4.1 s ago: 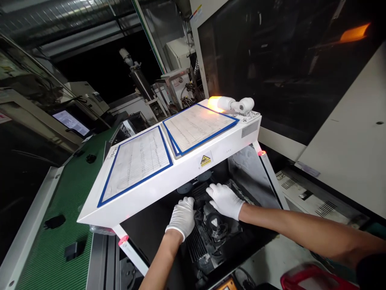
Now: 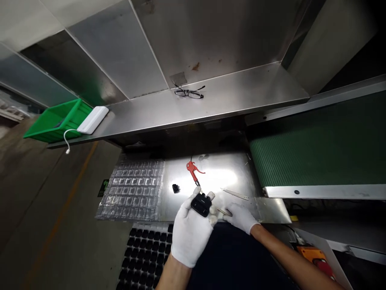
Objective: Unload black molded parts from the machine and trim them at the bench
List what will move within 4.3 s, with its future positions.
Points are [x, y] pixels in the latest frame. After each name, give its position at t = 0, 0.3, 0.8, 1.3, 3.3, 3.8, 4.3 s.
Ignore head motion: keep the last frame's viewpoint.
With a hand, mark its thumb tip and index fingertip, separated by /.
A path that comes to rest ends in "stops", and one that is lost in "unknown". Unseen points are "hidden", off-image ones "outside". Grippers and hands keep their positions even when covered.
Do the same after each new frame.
black molded plastic housing: [201, 205] [198, 205] [169, 201] [166, 201] [167, 202] [164, 202] [160, 203]
thin metal trimming knife: [236, 193] [236, 193] [236, 193] [233, 192] [203, 191] stops
left hand: [198, 197]/[201, 192] [196, 203]/[198, 202] [170, 198]/[170, 204] [163, 197]/[169, 198] [158, 200]/[174, 192] unknown
right hand: [224, 216]/[229, 214] [224, 216]/[229, 215] [226, 202]/[227, 201] [232, 197]/[233, 192] [173, 204]/[172, 201] unknown

